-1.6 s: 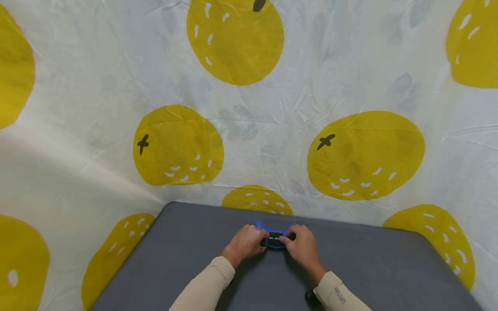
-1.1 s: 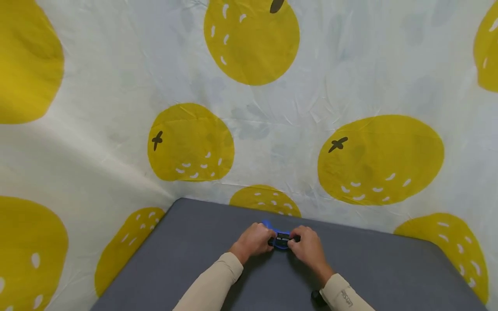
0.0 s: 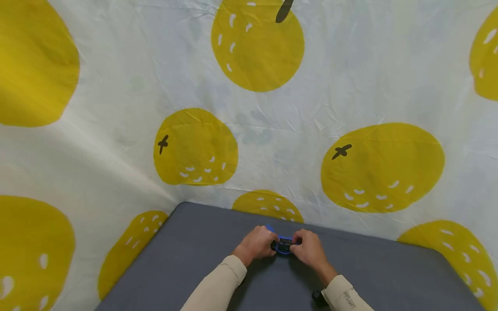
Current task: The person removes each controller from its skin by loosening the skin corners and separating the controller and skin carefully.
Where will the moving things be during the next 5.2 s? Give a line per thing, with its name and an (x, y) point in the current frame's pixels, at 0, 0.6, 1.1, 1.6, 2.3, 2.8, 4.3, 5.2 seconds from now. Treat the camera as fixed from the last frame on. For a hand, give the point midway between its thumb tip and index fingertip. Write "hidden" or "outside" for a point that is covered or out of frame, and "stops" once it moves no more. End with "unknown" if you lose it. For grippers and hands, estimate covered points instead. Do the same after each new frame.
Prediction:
right hand: (298, 248) (299, 247) (297, 251) (301, 253) (297, 249) (299, 247) (302, 250) (311, 252)

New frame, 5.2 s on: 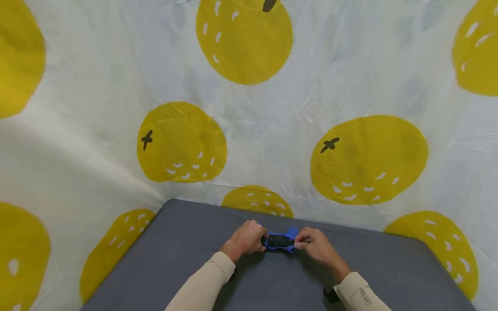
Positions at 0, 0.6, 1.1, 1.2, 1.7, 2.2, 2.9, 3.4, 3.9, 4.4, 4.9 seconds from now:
right hand: (300, 246) (295, 249) (290, 250) (291, 250) (293, 250) (294, 249) (292, 249) (295, 247) (308, 249) (297, 245) (289, 247)

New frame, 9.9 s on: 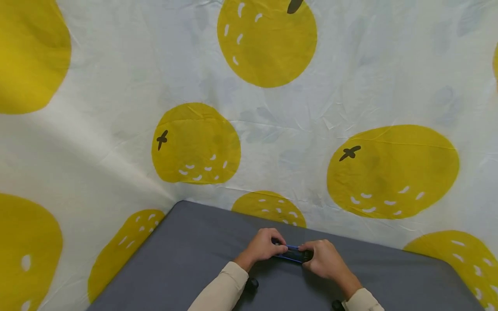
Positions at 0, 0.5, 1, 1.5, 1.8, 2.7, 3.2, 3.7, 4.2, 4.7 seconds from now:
left hand: (294, 250) (291, 248) (291, 253) (291, 250) (289, 250) (289, 252) (289, 250) (280, 246) (281, 248) (289, 258)

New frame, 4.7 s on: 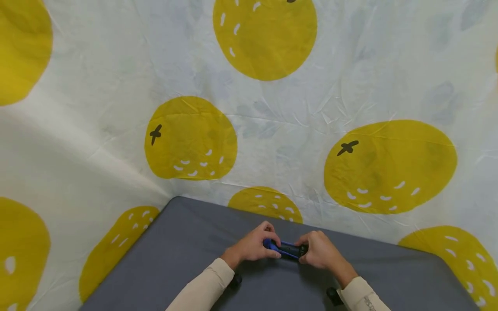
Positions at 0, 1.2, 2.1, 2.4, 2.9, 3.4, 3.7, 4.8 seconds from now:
black game controller: (287, 250) (286, 247) (287, 248) (287, 247) (287, 247) (287, 247) (287, 248) (288, 237)
left hand: (286, 254) (269, 249) (284, 248) (284, 247) (283, 248) (283, 247) (283, 247) (285, 238)
right hand: (302, 258) (302, 257) (301, 256) (301, 254) (303, 252) (303, 252) (304, 252) (306, 244)

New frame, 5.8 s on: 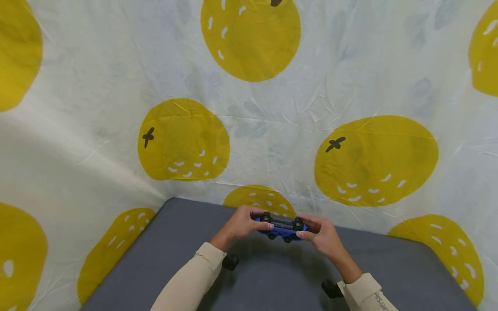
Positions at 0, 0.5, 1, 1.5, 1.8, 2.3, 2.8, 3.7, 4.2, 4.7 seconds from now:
black game controller: (282, 225) (283, 227) (284, 230) (281, 231) (283, 234) (283, 238) (283, 240) (278, 245) stops
blue silicone controller skin: (281, 231) (282, 231) (282, 234) (280, 235) (281, 237) (282, 241) (282, 243) (278, 248) stops
left hand: (275, 220) (277, 220) (278, 221) (276, 224) (277, 226) (275, 232) (277, 233) (272, 246) stops
right hand: (302, 225) (305, 224) (307, 222) (305, 226) (306, 229) (305, 234) (303, 236) (298, 241) (297, 250) (299, 254)

